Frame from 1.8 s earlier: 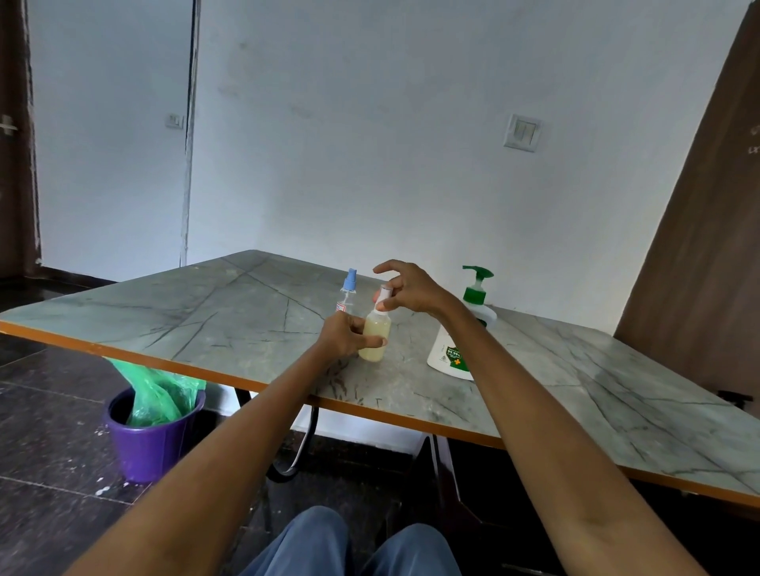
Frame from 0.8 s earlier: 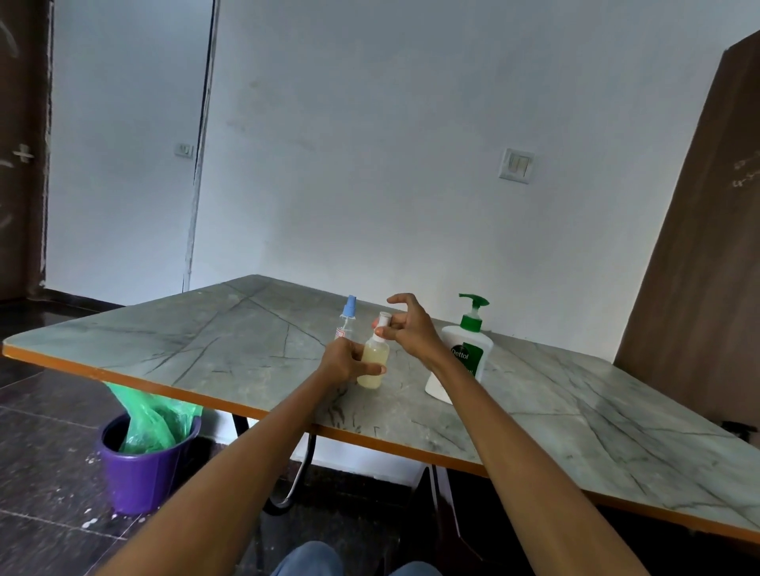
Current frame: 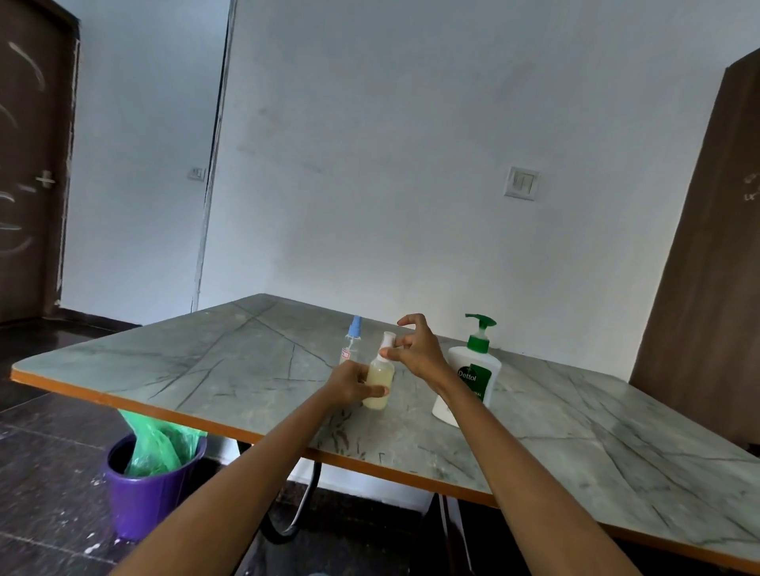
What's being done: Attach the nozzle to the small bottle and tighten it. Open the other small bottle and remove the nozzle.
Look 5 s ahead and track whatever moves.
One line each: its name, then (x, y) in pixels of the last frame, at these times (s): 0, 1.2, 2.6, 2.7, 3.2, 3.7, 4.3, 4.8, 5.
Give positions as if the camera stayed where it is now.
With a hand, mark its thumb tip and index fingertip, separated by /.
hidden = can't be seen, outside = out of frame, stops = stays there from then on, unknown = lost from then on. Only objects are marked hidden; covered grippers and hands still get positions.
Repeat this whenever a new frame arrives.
small bottle of yellow liquid: (379, 384) (330, 366) (302, 342) stops
white spray nozzle: (387, 344) (337, 330) (307, 311) stops
small clear bottle with red label: (349, 353) (349, 353) (349, 353) (349, 353) (349, 353) (355, 354) (395, 382) stops
blue spray nozzle with tube: (355, 327) (355, 327) (355, 327) (355, 327) (355, 327) (365, 325) (402, 348) stops
left hand: (386, 389)/(374, 375) (335, 364)/(327, 352) (299, 342)/(294, 330) (298, 341)/(290, 328) (316, 322)/(305, 331) (349, 350)/(340, 332) (406, 382)/(394, 372) (410, 380)/(393, 378) (409, 383)/(391, 380)
right hand: (378, 355)/(396, 327) (325, 373)/(343, 352) (292, 348)/(313, 332) (294, 344)/(317, 330) (348, 321)/(373, 322) (349, 336)/(362, 336) (383, 373)/(395, 362) (391, 357)/(402, 359) (387, 354)/(403, 346)

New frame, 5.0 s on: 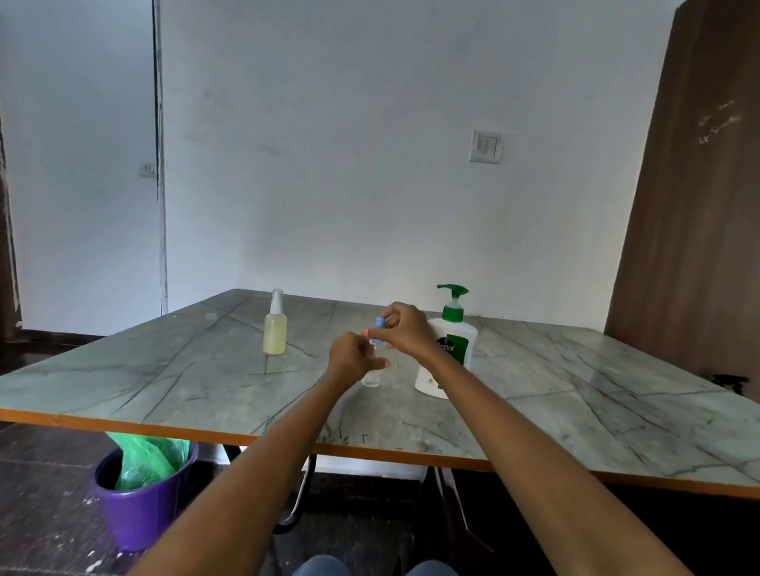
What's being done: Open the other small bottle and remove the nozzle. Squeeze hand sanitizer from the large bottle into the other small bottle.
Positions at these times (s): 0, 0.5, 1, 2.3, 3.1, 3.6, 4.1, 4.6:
blue spray nozzle with tube: (379, 327) (376, 328) (378, 331) (377, 329) (495, 258) (541, 338) (584, 414) (582, 407)
right hand: (362, 336)/(378, 326) (376, 337)/(374, 327) (363, 335)/(367, 323) (359, 333)/(379, 326) (476, 256)/(481, 259) (569, 395)/(589, 390) (567, 403)/(584, 407) (562, 361)/(566, 375)

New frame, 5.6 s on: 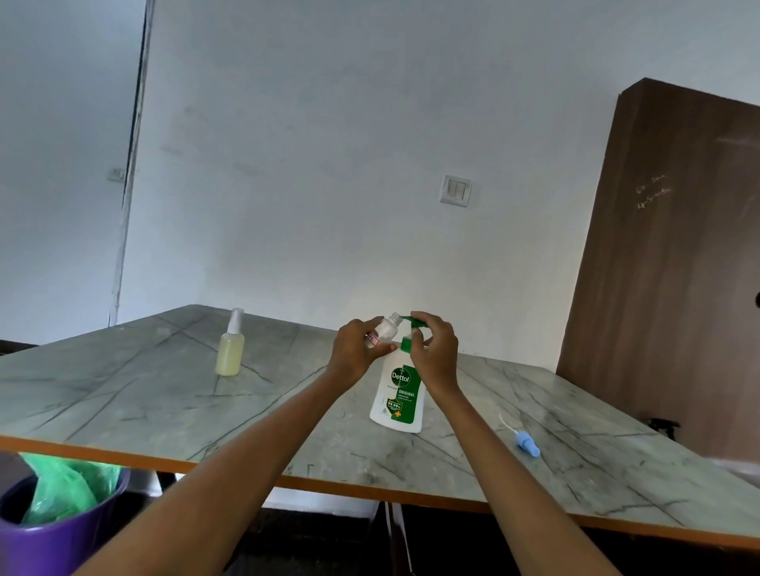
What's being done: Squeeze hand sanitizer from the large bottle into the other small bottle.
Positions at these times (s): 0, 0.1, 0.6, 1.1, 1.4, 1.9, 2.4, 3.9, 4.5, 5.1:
small clear bottle with red label: (381, 331) (378, 334) (384, 328) (385, 338) (388, 333) (379, 346) stops
left hand: (394, 342)/(379, 316) (390, 345)/(377, 317) (394, 340)/(384, 319) (394, 349)/(381, 332) (397, 345)/(384, 338) stops

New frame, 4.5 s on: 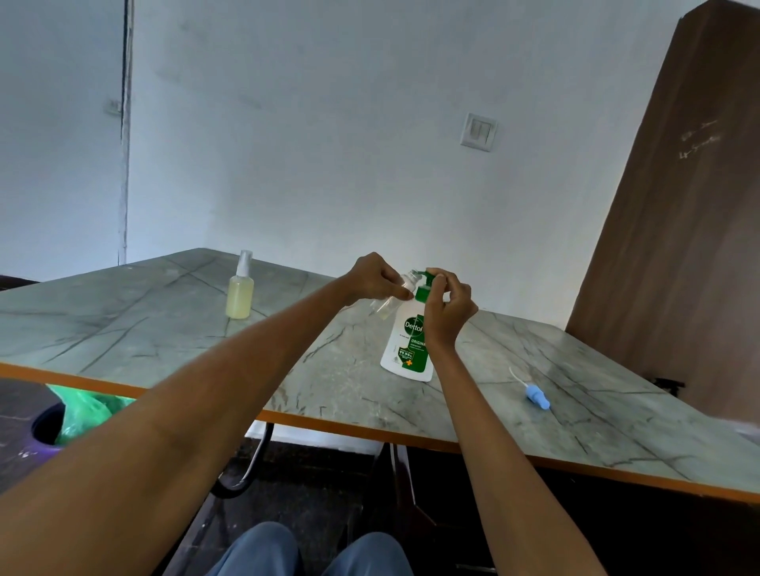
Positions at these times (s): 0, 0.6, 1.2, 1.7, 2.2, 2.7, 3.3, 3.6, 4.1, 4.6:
right hand: (445, 277)/(424, 272) (444, 275)/(424, 272) (445, 279)/(424, 274) (443, 278)/(424, 275) (446, 277)/(426, 271) (445, 276)/(425, 271) (443, 276)/(424, 273) (445, 276)/(423, 272) (446, 270)/(426, 267) (432, 265)/(428, 282)

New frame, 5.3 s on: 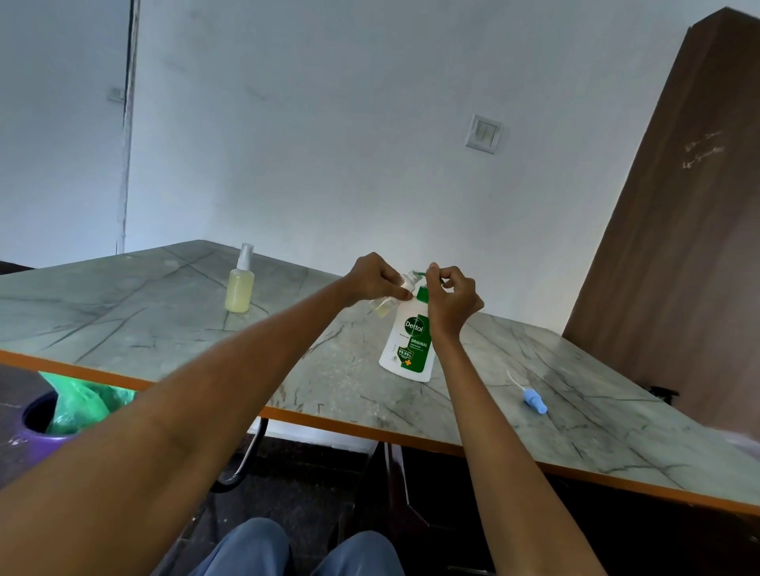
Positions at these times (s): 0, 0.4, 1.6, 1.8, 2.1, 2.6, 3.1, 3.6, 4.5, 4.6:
right hand: (435, 266)/(433, 282) (438, 259)/(435, 276) (437, 259)/(436, 276) (436, 261)/(434, 277) (439, 260)/(434, 281) (434, 271)/(418, 278) (433, 275)/(424, 286) stops

